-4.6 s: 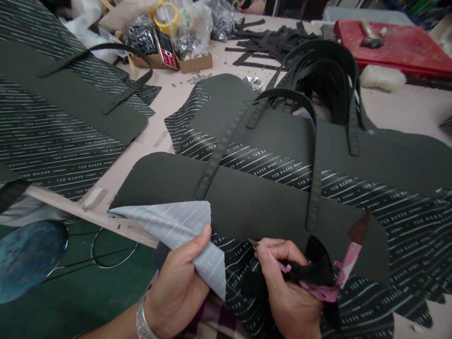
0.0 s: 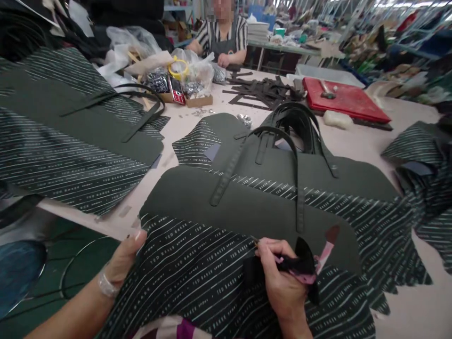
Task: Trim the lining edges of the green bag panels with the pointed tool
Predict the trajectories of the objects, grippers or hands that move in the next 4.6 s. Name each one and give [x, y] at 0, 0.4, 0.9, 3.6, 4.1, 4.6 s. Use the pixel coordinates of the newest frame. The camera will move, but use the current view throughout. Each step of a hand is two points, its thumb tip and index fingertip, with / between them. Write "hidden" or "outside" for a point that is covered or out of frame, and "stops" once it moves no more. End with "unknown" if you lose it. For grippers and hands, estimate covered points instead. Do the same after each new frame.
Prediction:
pink pointed snips with black cloth: [298, 267] [305, 269] [309, 270] hidden hidden hidden
green bag panel with striped lining: [244, 243] [250, 241] [252, 249] [82, 147] stops
green bag panel with striped lining: [290, 188] [290, 188] [290, 188] [290, 188] [302, 197] [250, 240]
left hand: [155, 229]/[162, 232] [224, 230]/[227, 227] [217, 231]/[226, 227] [170, 164]/[168, 160] [238, 177]/[231, 174] [152, 186]/[155, 173]

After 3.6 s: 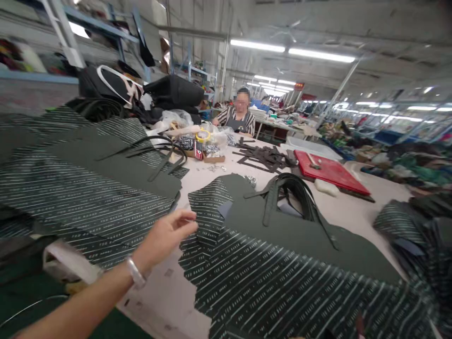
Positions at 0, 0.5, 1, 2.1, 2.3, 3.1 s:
green bag panel with striped lining: [282, 259] [317, 271] [271, 322] [263, 316] [263, 315] [262, 321]
left hand: [196, 221]/[192, 215] [253, 241]/[245, 235] [179, 243]/[184, 229] [227, 301]/[240, 309] [228, 303]/[240, 310] [225, 307]/[239, 314]

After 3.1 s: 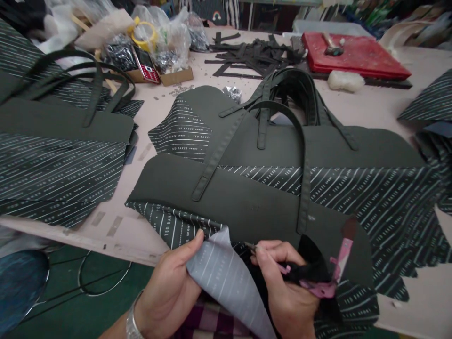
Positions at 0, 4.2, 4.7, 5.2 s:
green bag panel with striped lining: [244, 237] [11, 145] stops
green bag panel with striped lining: [304, 169] [277, 184] [297, 168] [239, 227]
left hand: [206, 233]/[220, 236] [240, 189]/[239, 184] [313, 92]/[309, 96] [202, 250]/[207, 241]

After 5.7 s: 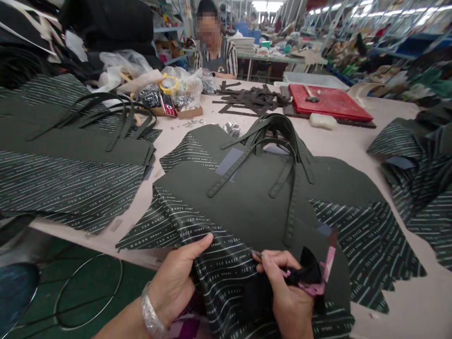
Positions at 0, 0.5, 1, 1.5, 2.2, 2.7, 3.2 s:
pink pointed snips with black cloth: [307, 276] [309, 276] [298, 270] [294, 271] [285, 286] [280, 287] [287, 287]
green bag panel with striped lining: [240, 245] [243, 243] [238, 246] [233, 249] [228, 256] stops
right hand: [267, 256]/[265, 275] [268, 257]/[267, 278] [260, 255]/[257, 274] [254, 255]/[252, 273] [243, 266]/[241, 284] [240, 263]/[239, 282] [246, 266]/[245, 286]

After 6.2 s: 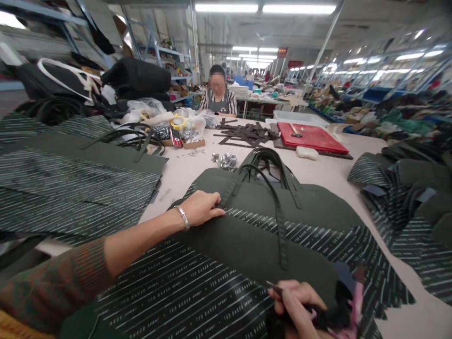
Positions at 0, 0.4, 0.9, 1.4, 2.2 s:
pink pointed snips with black cloth: [332, 289] [289, 296] [287, 297] [284, 300] [276, 297]
green bag panel with striped lining: [237, 264] [227, 272] [227, 265] [237, 262] [232, 262]
left hand: [223, 210]/[218, 204] [157, 230]/[172, 217] [187, 274]/[182, 271] [214, 267]/[220, 271] [214, 272]/[220, 281]

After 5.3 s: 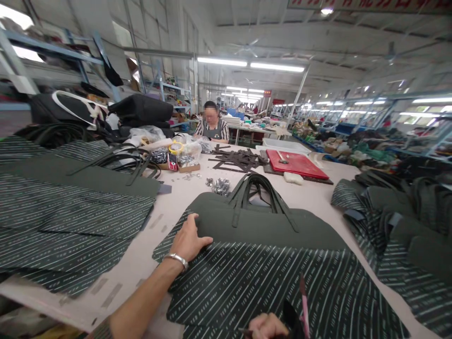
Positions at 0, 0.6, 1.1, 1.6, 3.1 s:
pink pointed snips with black cloth: hidden hidden [290, 329] [270, 334] outside
green bag panel with striped lining: [265, 254] [253, 255] [206, 311] [219, 311] [218, 316]
left hand: [209, 238]/[198, 217] [198, 225]/[199, 226] [132, 279]/[129, 267] [192, 304]/[196, 307] [189, 315]/[201, 313]

